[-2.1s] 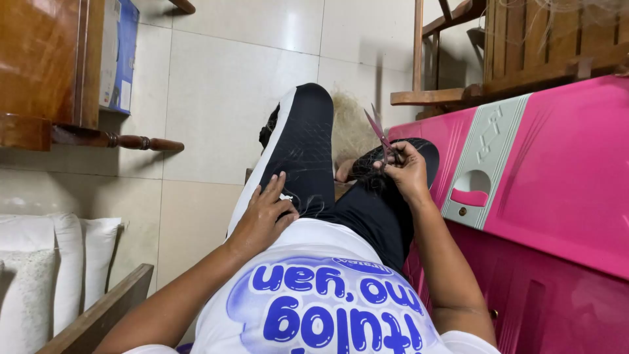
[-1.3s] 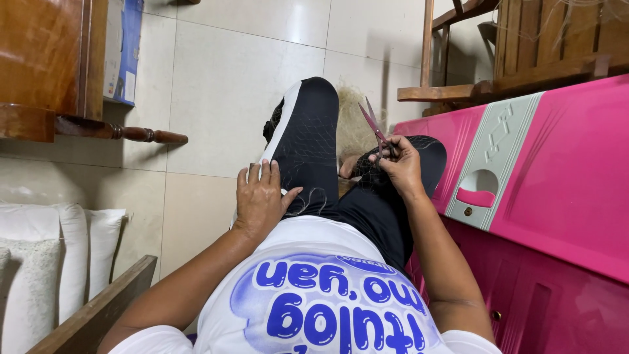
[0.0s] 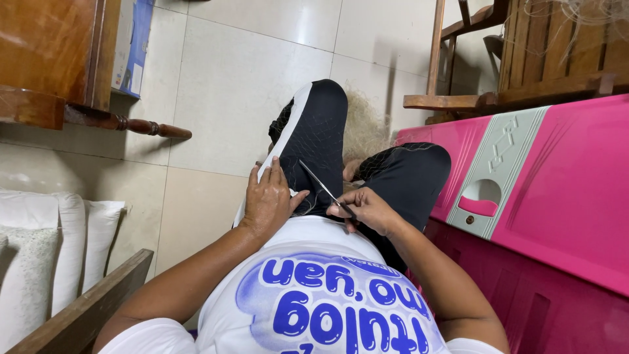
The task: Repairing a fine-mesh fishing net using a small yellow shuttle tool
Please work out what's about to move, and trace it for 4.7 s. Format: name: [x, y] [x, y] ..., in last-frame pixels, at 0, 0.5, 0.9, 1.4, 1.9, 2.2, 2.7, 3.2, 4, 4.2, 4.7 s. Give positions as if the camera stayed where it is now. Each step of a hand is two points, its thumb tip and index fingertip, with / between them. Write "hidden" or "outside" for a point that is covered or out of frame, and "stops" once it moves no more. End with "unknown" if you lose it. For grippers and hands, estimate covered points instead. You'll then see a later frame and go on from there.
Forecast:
metal scissors: [329, 194] [329, 192] [326, 180] [327, 180] [448, 198] [481, 184] [427, 125] [440, 90] [497, 276] [471, 296] [424, 298]
piece of fine-mesh fishing net: [385, 157] [385, 157] [385, 157] [385, 157] [385, 157] [385, 157] [390, 156] [405, 99] [384, 202] stops
left hand: [310, 192]/[280, 169] [310, 192]/[280, 169] [309, 193]/[280, 170] [310, 193]/[280, 170] [310, 200]/[278, 167] [284, 148]/[267, 142] [307, 130]/[304, 126] [438, 71]/[435, 65] [371, 56]/[370, 51] [372, 104]/[374, 92] [341, 198]/[353, 173]
right hand: [328, 212]/[329, 213] [328, 211]/[329, 208] [328, 201]/[328, 198] [331, 200]/[329, 193] [434, 195]/[445, 181] [461, 178]/[479, 171] [421, 147]/[428, 133] [387, 103]/[424, 83] [447, 271]/[472, 268] [424, 290]/[445, 289] [403, 301]/[406, 294]

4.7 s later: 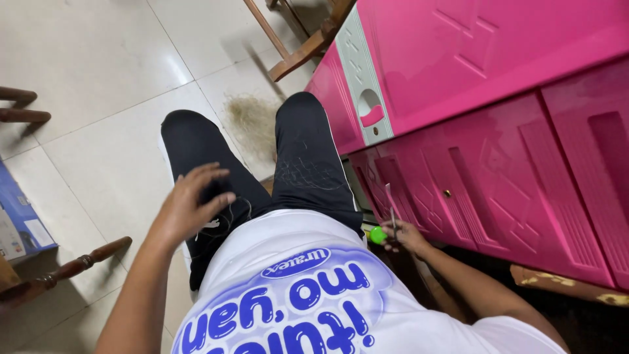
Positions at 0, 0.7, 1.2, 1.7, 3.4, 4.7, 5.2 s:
yellow netting shuttle: hidden hidden hidden hidden outside [211, 199] [244, 202]
left hand: [233, 200]/[230, 173] [226, 229]/[235, 215] [223, 228]/[232, 216] [221, 218]/[231, 208] [231, 219]/[236, 214] [242, 225]/[243, 223] [236, 223]/[238, 209]
right hand: [379, 232]/[380, 224] [363, 239]/[363, 234] [333, 264]/[331, 272] [329, 296]/[327, 288] outside [228, 172]/[210, 174] [257, 201]/[244, 197]

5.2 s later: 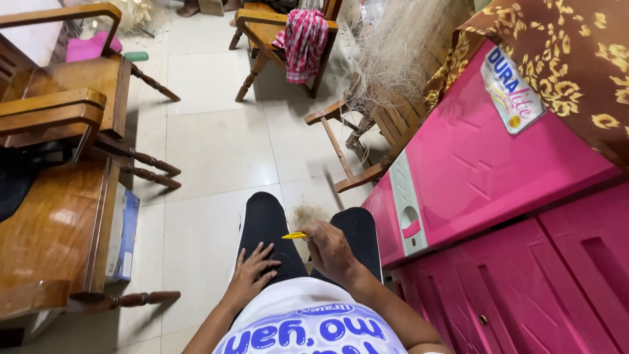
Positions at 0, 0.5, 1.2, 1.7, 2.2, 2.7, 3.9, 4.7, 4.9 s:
yellow netting shuttle: [297, 235] [307, 213] [317, 217] [315, 220] [308, 246] [320, 244] [381, 178] [352, 170] [377, 164]
piece of fine-mesh fishing net: hidden hidden hidden [279, 252] [293, 252] [298, 250] [332, 254] [342, 257] [348, 254]
left hand: [276, 274]/[281, 263] [225, 228]/[241, 223] [271, 268]/[262, 262] [270, 252]/[269, 252] [294, 248]/[294, 247] [297, 256]/[292, 234] [277, 218]/[285, 222] [326, 185]/[328, 173] [323, 185]/[323, 180]
right hand: [306, 237]/[298, 231] [310, 219]/[302, 219] [318, 222]/[310, 220] [309, 224]/[303, 220] [295, 249]/[293, 238] [307, 243]/[305, 243] [354, 174]/[354, 177] [328, 177]/[330, 175] [351, 168]/[352, 167]

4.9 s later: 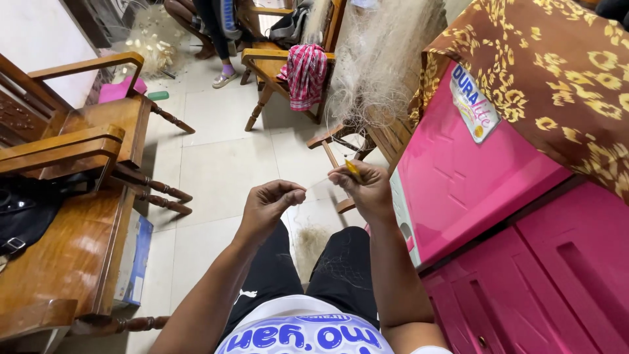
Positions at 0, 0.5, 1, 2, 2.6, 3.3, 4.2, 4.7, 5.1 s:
yellow netting shuttle: [352, 169] [396, 170] [342, 188] [351, 184] [361, 178] [360, 178] [342, 183] [333, 186] [337, 188]
piece of fine-mesh fishing net: [336, 261] [341, 259] [335, 260] [338, 263] [338, 261] [337, 263] [324, 258] stops
left hand: [304, 194]/[305, 189] [294, 193]/[295, 192] [309, 192]/[310, 191] [314, 176]/[315, 176] [297, 167]/[301, 171] [325, 200]/[315, 167] [282, 178]/[284, 189] [279, 178]/[279, 187] [283, 179]/[287, 188]
right hand: [328, 176]/[329, 174] [377, 165]/[371, 174] [314, 187]/[317, 178] [319, 183]/[321, 182] [331, 179]/[334, 181] [334, 179]/[335, 179] [316, 185]/[318, 186] [307, 188]/[310, 189] [311, 189]/[313, 194]

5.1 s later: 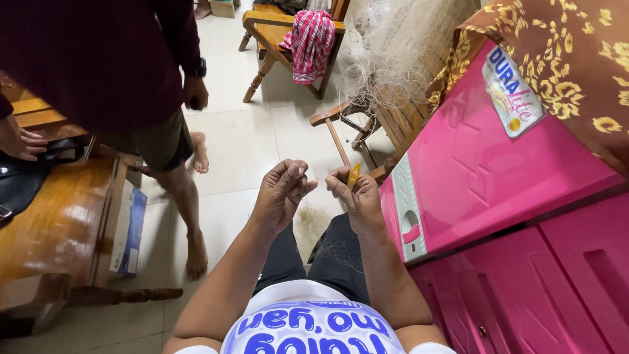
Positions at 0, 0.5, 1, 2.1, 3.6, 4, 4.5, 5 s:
yellow netting shuttle: [354, 177] [342, 170] [332, 179] [327, 186] [337, 216] [336, 218] [333, 218] [329, 215]
piece of fine-mesh fishing net: [334, 248] [343, 245] [340, 246] [329, 246] [299, 222] stops
left hand: [297, 164]/[299, 173] [308, 162]/[310, 168] [314, 169]/[316, 173] [307, 167]/[309, 173] [269, 184]/[283, 195] [285, 195]/[267, 197] [297, 201]/[273, 208] [301, 203]/[279, 219]
right hand: [326, 177]/[328, 182] [348, 174]/[344, 169] [341, 173]/[336, 176] [330, 184]/[324, 182] [323, 208]/[318, 203] [323, 208]/[317, 204] [319, 210]/[313, 204] [315, 207]/[307, 201]

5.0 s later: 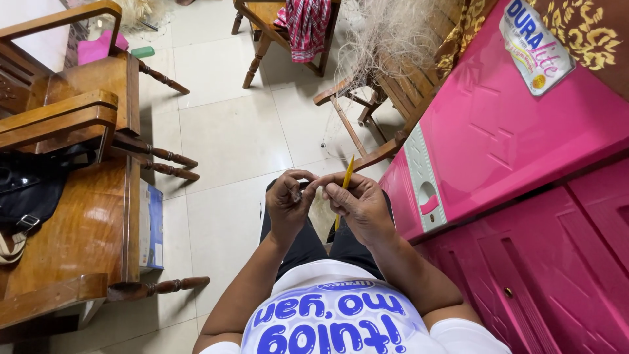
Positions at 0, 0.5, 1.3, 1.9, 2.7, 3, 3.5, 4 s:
yellow netting shuttle: [344, 192] [362, 195] [339, 177] [317, 210] [361, 261] [361, 220] [346, 236] [352, 235]
piece of fine-mesh fishing net: [314, 202] [324, 205] [317, 203] [313, 214] [320, 221] [317, 225] [311, 217] [314, 219]
left hand: [315, 183]/[294, 201] [309, 180]/[287, 196] [311, 189]/[288, 201] [315, 194]/[291, 206] [317, 192]/[293, 207] [312, 191]/[289, 207] [309, 195]/[284, 209] [312, 200]/[288, 204]
right hand: [329, 185]/[320, 180] [355, 195]/[342, 193] [333, 180]/[324, 178] [318, 229]/[317, 232] [362, 299]/[362, 306] [349, 217]/[347, 203] [319, 235]/[309, 225] [331, 225]/[321, 217]

